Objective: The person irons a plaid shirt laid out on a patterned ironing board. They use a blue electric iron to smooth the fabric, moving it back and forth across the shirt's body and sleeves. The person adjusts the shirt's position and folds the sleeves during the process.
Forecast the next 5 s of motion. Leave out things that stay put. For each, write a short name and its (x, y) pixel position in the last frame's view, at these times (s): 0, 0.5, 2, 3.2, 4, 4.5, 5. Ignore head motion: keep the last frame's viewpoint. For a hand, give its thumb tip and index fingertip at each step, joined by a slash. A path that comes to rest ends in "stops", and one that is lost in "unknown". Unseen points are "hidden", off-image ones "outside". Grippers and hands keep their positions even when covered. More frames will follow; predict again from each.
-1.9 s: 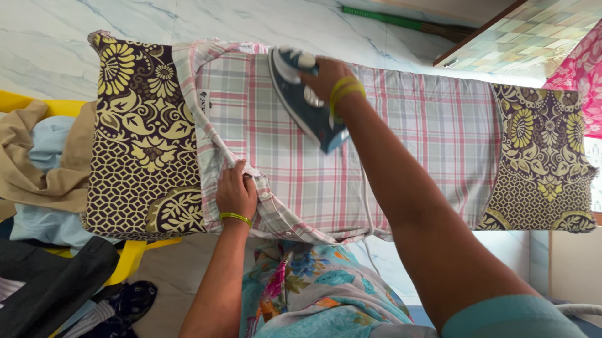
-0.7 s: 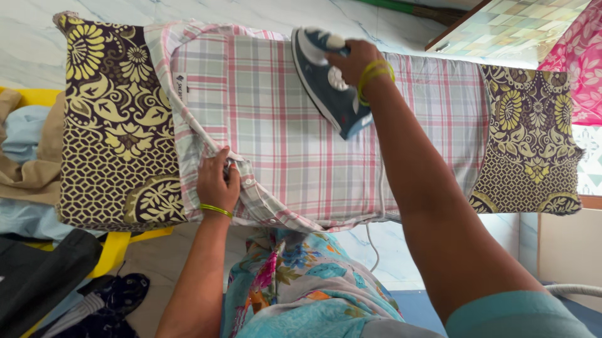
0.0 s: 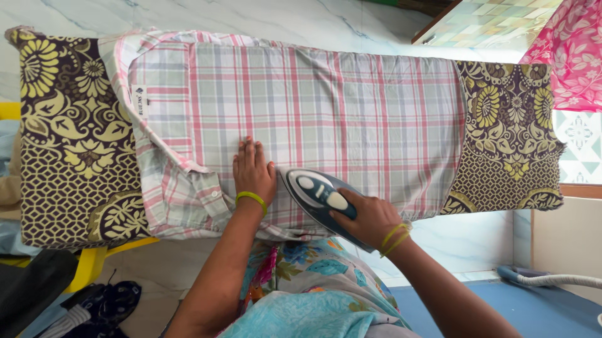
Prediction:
blue and white electric iron: (327, 204) (303, 80) (362, 135) (404, 165) (423, 112) (386, 176) (371, 194)
pink and grey plaid shirt: (287, 136) (287, 136) (287, 136) (287, 136) (279, 147) (281, 139) (277, 141)
left hand: (270, 163)/(256, 142) (268, 164)/(251, 142) (291, 164)/(269, 138) (315, 165)/(293, 141) (425, 225)/(432, 214) (446, 220)/(443, 214) (450, 215)/(449, 214)
right hand: (331, 212)/(337, 191) (293, 58)/(308, 53) (363, 125)/(374, 119) (408, 155)/(415, 149) (427, 87)/(432, 93) (375, 190)/(375, 172) (362, 218)/(355, 195)

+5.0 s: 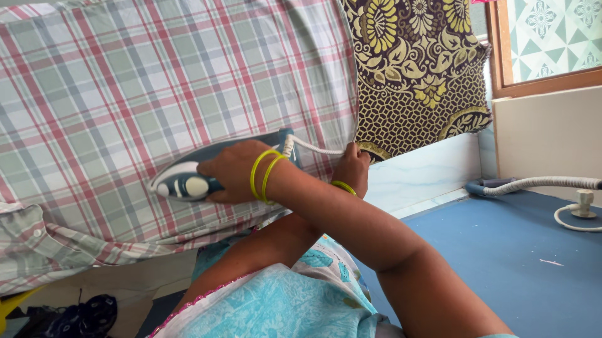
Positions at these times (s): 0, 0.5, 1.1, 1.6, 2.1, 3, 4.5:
blue and white electric iron: (224, 169) (306, 160) (303, 40) (316, 117) (343, 66) (351, 103) (288, 73)
pink and grey plaid shirt: (150, 127) (132, 125) stops
left hand: (364, 162)/(362, 161) (314, 214)/(323, 214) (205, 140)/(176, 112) (208, 136)/(179, 108) (210, 137)/(181, 108) (210, 139)/(182, 109) (148, 142)/(111, 124)
right hand: (212, 201)/(208, 175) (313, 172)/(320, 140) (314, 23)/outside (330, 112)/(348, 95) (355, 47)/(379, 54) (363, 91)/(382, 91) (296, 59)/(308, 38)

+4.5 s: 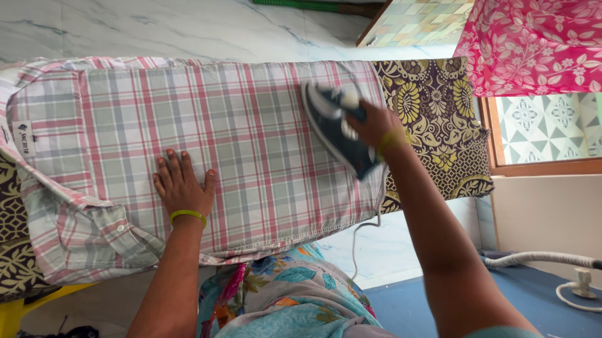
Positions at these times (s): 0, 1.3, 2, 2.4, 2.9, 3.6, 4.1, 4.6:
blue and white electric iron: (342, 129) (397, 175) (441, 105) (481, 97) (477, 106) stops
pink and grey plaid shirt: (198, 160) (198, 160) (198, 160) (198, 160) (198, 160) (237, 137) (233, 80) (237, 177)
left hand: (210, 172)/(183, 154) (207, 172)/(178, 152) (203, 171)/(177, 152) (200, 171)/(174, 152) (176, 166)/(165, 155) (109, 216)/(103, 227) outside/(4, 67) outside
right hand: (346, 119)/(355, 104) (400, 170)/(416, 169) (449, 97)/(465, 97) (465, 117)/(491, 114) (437, 153)/(460, 155) (382, 175)/(378, 181) (539, 48)/(536, 44) (506, 223)/(493, 219)

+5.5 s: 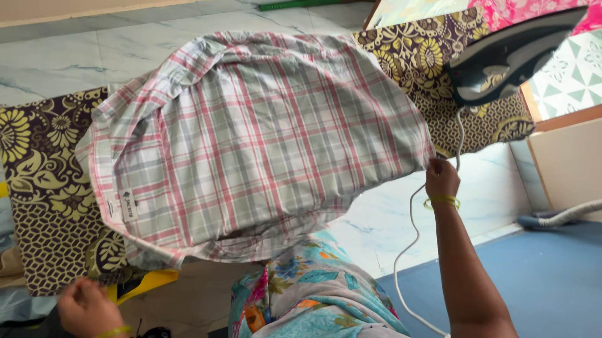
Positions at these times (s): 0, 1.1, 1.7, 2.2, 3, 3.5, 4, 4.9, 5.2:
blue and white electric iron: (504, 61) (504, 61) (504, 61) (504, 61) (504, 61) (539, 45) (437, 157) (404, 142) (328, 142)
pink and grey plaid shirt: (259, 148) (231, 158) (232, 161) (261, 152) (264, 159) stops
left hand: (89, 284)/(87, 281) (139, 117)/(123, 122) (131, 155)/(114, 150) (169, 208)/(135, 211) (185, 215)/(152, 213) (175, 221)/(152, 223) (179, 210)/(149, 210) (187, 199)/(155, 194) (182, 196)/(147, 190)
right hand: (431, 164)/(432, 160) (352, 19)/(359, 23) (369, 34)/(380, 37) (449, 143)/(454, 148) (466, 142)/(484, 135) (502, 89)/(514, 77) (441, 165)/(449, 145) (412, 144)/(416, 123) (337, 148)/(332, 121)

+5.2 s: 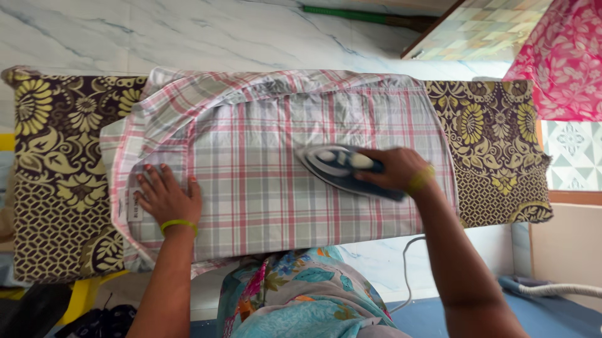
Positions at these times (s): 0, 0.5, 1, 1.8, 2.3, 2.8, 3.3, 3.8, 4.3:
blue and white electric iron: (352, 173) (247, 133) (233, 132) (158, 210) (171, 155) (157, 220) (156, 215) (162, 179) (154, 196)
pink and grey plaid shirt: (282, 167) (282, 167) (282, 167) (268, 159) (262, 159) (263, 159) (259, 160) (249, 164) (243, 165)
left hand: (191, 179)/(161, 165) (184, 139)/(170, 121) (170, 129)/(163, 120) (93, 177)/(90, 183) (94, 181)/(95, 189) (92, 183)/(94, 187) (89, 182)/(89, 184) (87, 183)/(86, 186) (85, 180)/(84, 185)
right hand: (355, 179)/(356, 152) (221, 122)/(232, 105) (201, 115)/(217, 101) (138, 221)/(145, 188) (131, 138)/(152, 116) (129, 227)/(142, 195) (120, 222)/(127, 186) (121, 172)/(140, 149) (116, 192)/(137, 167)

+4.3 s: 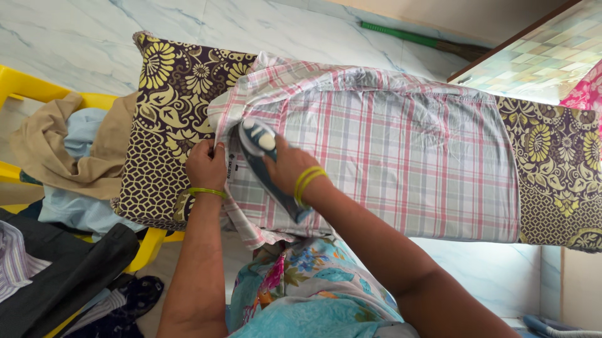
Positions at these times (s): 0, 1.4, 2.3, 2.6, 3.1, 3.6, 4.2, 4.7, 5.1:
blue and white electric iron: (273, 168) (287, 145) (297, 142) (332, 203) (344, 127) (351, 196) (332, 157) (333, 154) (345, 164)
left hand: (221, 143)/(217, 147) (221, 143)/(218, 145) (224, 147)/(215, 134) (275, 149)/(277, 134) (294, 146)/(282, 123) (292, 144)/(288, 125) (289, 143)/(285, 121) (286, 143)/(281, 123) (298, 146)/(294, 125)
right hand: (266, 157)/(279, 137) (275, 129)/(287, 107) (292, 128)/(303, 112) (337, 205)/(342, 182) (343, 108)/(351, 99) (356, 194)/(357, 172) (332, 146)/(339, 126) (333, 144)/(339, 126) (343, 153)/(353, 137)

